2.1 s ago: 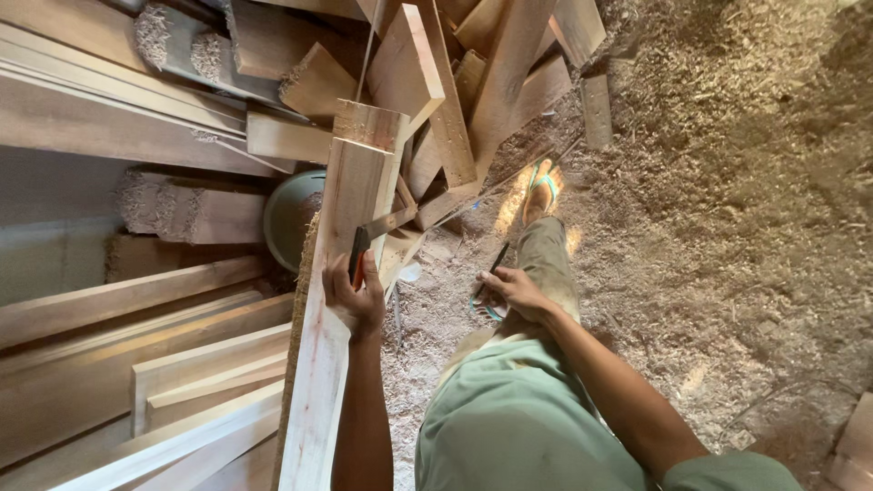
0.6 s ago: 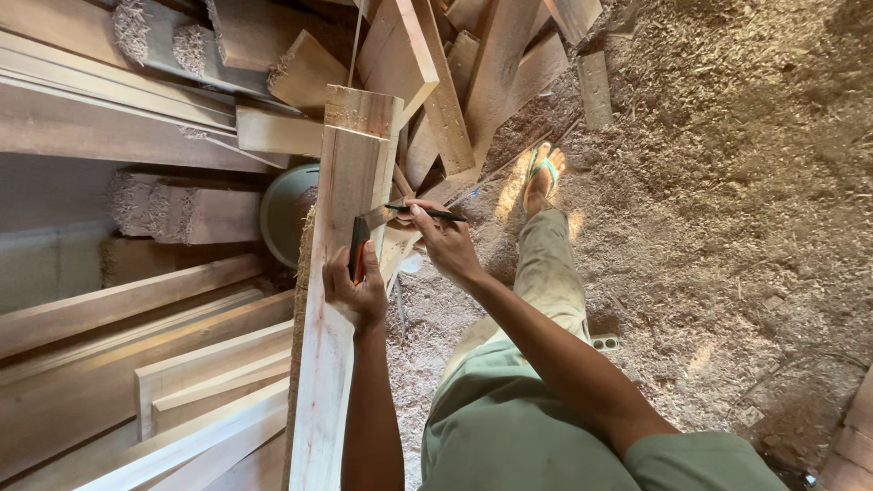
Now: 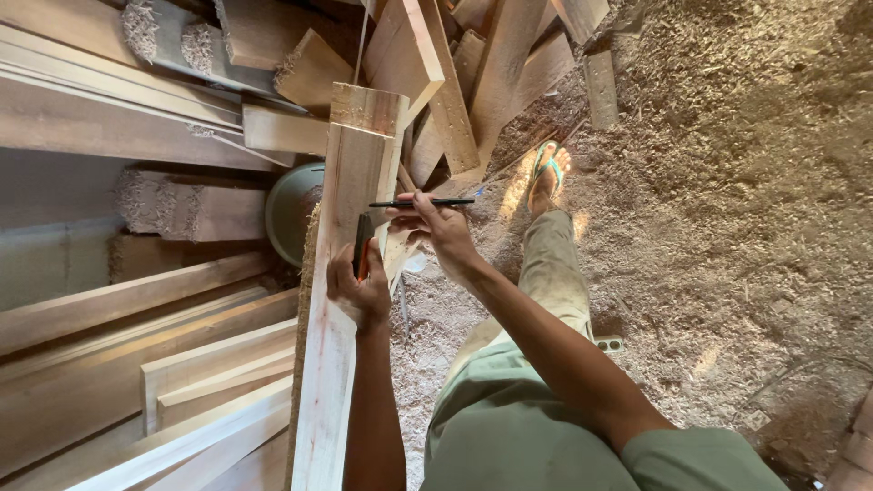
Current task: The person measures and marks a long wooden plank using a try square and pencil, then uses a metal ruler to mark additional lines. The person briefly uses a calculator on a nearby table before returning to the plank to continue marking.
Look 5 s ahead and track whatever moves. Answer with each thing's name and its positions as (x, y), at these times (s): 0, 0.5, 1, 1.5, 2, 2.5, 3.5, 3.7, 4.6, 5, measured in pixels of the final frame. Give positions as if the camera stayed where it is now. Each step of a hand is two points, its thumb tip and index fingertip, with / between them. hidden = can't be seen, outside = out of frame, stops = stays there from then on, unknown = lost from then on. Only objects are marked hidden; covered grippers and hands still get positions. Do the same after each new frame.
metal try square with orange and black handle: (368, 225) (374, 218) (374, 214) (374, 213) (369, 216) (374, 214) (534, 423) (533, 470) outside outside
black pencil: (421, 203) (455, 202) (467, 204) (445, 198) (425, 195) (472, 194) (534, 291) (527, 347) outside outside
left hand: (375, 242)/(360, 247) (375, 236)/(359, 240) (376, 233)/(359, 234) (374, 232)/(360, 235) (370, 232)/(360, 237) (371, 233)/(358, 232) (544, 446)/(539, 455) (544, 479)/(537, 481) outside outside
right hand: (422, 197)/(400, 202) (452, 196)/(436, 200) (465, 199)/(450, 201) (440, 196)/(426, 192) (425, 191)/(402, 194) (467, 189)/(450, 194) (526, 290)/(530, 304) (513, 348)/(525, 357) outside outside

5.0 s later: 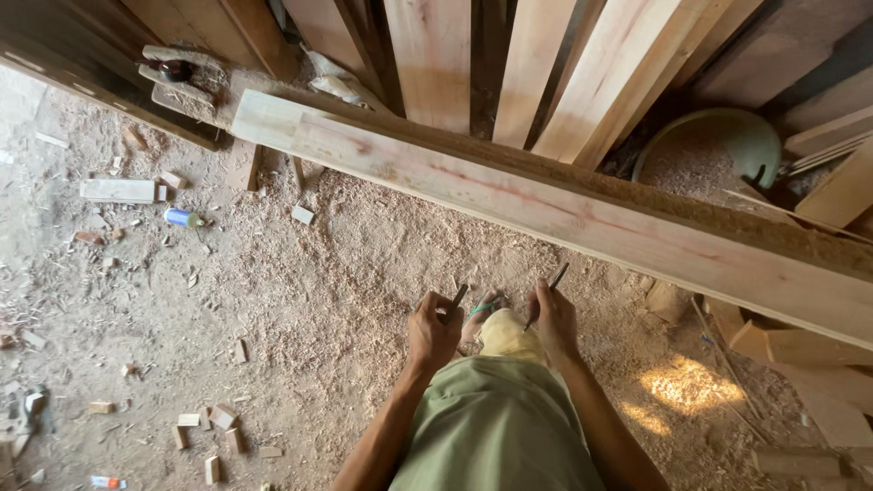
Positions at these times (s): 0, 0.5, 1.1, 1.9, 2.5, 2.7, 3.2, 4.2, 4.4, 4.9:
metal try square with orange and black handle: (457, 299) (465, 227) (496, 211) (500, 217) (503, 218) (501, 216) (496, 211) (503, 216) (507, 219) (512, 221)
black pencil: (547, 295) (548, 290) (461, 291) (468, 269) (493, 262) (495, 264) (509, 253) (508, 263) (500, 277) (496, 280)
left hand: (455, 307)/(451, 307) (472, 232)/(466, 227) (485, 210)/(479, 200) (483, 213)/(488, 201) (484, 214)/(488, 202) (484, 213)/(488, 201) (482, 213)/(486, 201) (486, 213)/(488, 201) (491, 214)/(495, 202) (494, 215)/(497, 204)
right hand: (543, 283)/(530, 307) (552, 279)/(527, 287) (464, 288)/(448, 271) (481, 271)/(461, 247) (500, 260)/(488, 242) (504, 262)/(496, 245) (516, 252)/(508, 236) (516, 259)/(509, 244) (506, 274)/(501, 260) (504, 275)/(499, 261)

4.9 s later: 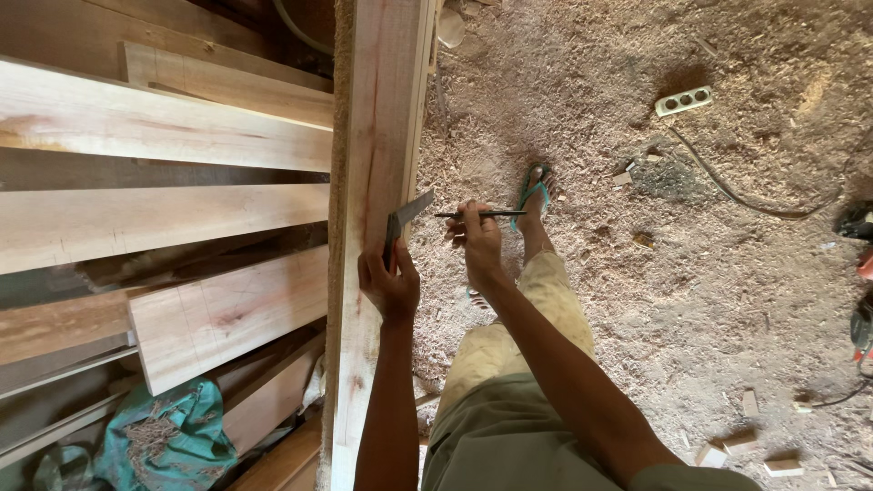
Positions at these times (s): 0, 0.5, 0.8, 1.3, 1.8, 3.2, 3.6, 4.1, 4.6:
metal try square with orange and black handle: (401, 218) (399, 219) (399, 219) (402, 202) (405, 187) (402, 187) (406, 177) stops
black pencil: (482, 214) (449, 204) (454, 201) (483, 201) (487, 193) (462, 170) (483, 185) (482, 176) (471, 164)
left hand: (399, 241)/(385, 241) (399, 241)/(386, 243) (398, 239)/(386, 243) (400, 223)/(388, 222) (403, 210)/(388, 206) (401, 208)/(389, 206) (403, 200)/(390, 194) stops
right hand: (473, 207)/(459, 214) (443, 199)/(429, 206) (440, 195)/(429, 203) (477, 192)/(460, 199) (477, 185)/(462, 192) (452, 161)/(436, 173) (476, 173)/(461, 182) (472, 164)/(458, 174) (462, 154)/(447, 159)

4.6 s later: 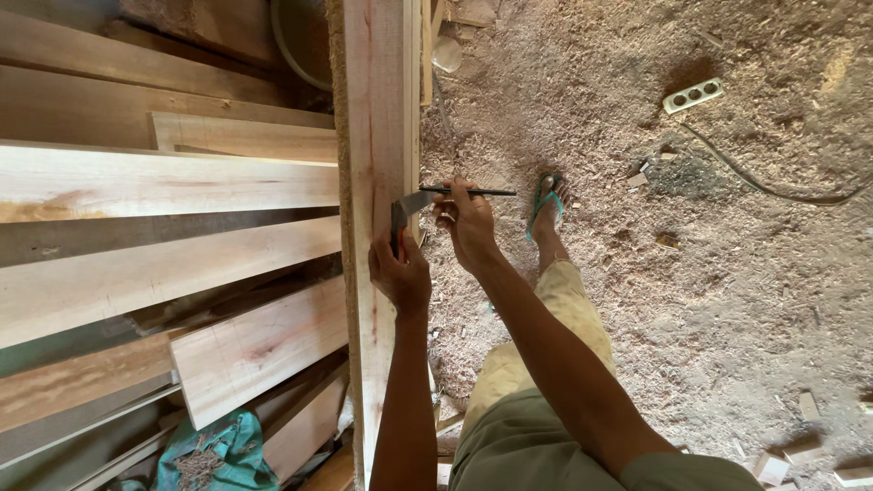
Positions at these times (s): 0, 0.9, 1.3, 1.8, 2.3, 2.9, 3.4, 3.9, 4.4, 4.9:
metal try square with orange and black handle: (404, 209) (402, 209) (410, 212) (488, 353) (526, 332) (521, 389) (474, 465) (408, 453) (408, 466) (412, 460)
black pencil: (468, 191) (449, 197) (508, 212) (719, 189) (551, 261) (537, 403) (520, 484) (537, 404) (521, 389) (488, 422)
left hand: (405, 231)/(393, 228) (405, 230)/(394, 231) (408, 234)/(394, 233) (486, 351)/(479, 365) (534, 328)/(506, 319) (510, 403)/(494, 377) outside/(468, 458) (526, 427)/(509, 389) (503, 402)/(495, 379) (469, 429)/(466, 415)
right hand: (458, 183)/(445, 189) (437, 190)/(424, 197) (495, 206)/(481, 217) (702, 176)/(687, 198) (571, 267)/(546, 264) (528, 394)/(520, 379) (492, 461)/(485, 453) (406, 445)/(405, 431) (408, 453)/(404, 447) (413, 447)/(405, 441)

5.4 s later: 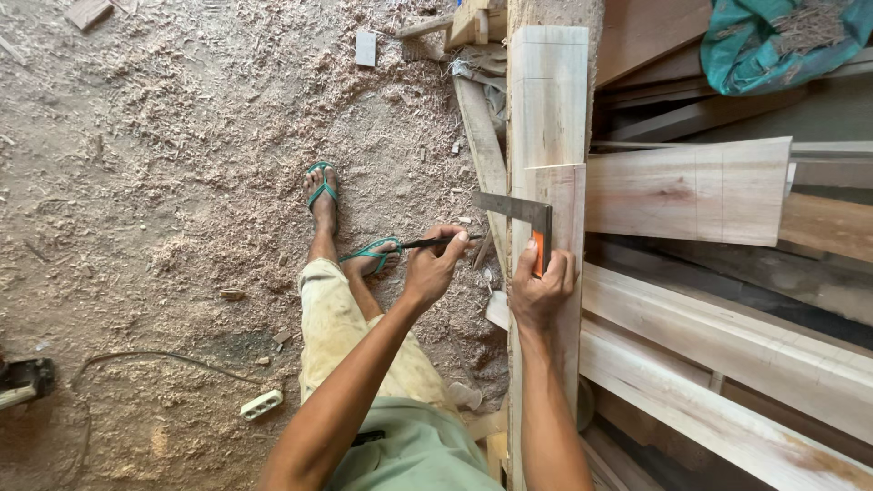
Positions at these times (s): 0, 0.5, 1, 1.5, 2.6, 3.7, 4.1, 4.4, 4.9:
black pencil: (436, 241) (445, 240) (454, 229) (472, 208) (481, 194) (459, 216) (465, 216) (472, 196) (486, 186)
left hand: (462, 236)/(464, 235) (468, 233)/(472, 234) (474, 222)/(480, 223) (495, 201)/(498, 201) (502, 190)/(508, 198) (478, 207)/(485, 223) (482, 208)/(489, 221) (489, 186)/(495, 197) (504, 178)/(510, 187)

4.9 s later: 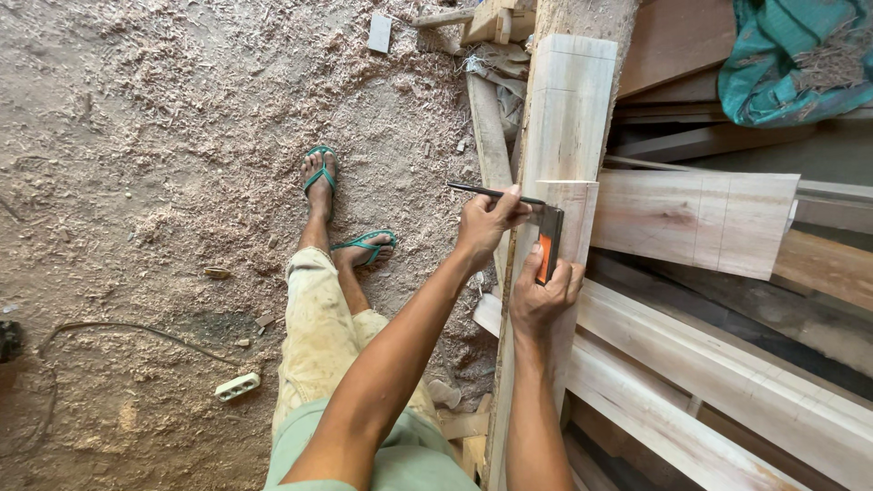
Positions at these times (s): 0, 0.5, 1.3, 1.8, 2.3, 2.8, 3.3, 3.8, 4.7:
metal try square with orange and black handle: (547, 220) (548, 221) (444, 342) (317, 299) (373, 352) (373, 429) (393, 409) (477, 348) (545, 359)
black pencil: (495, 194) (500, 188) (435, 295) (335, 268) (361, 354) (363, 440) (380, 430) (454, 383) (560, 417)
left hand: (514, 188)/(519, 197) (525, 185)/(530, 204) (452, 296)/(470, 295) (354, 279)/(368, 277) (374, 373)/(381, 351) (376, 463)/(383, 429) (388, 449)/(404, 409) (465, 391)/(495, 364) (525, 396)/(567, 361)
right hand: (538, 250)/(547, 262) (538, 249)/(545, 262) (430, 349)/(443, 338) (304, 351)/(325, 327) (330, 404)/(344, 392) outside outside/(406, 483) (462, 440)/(486, 415) (551, 416)/(546, 405)

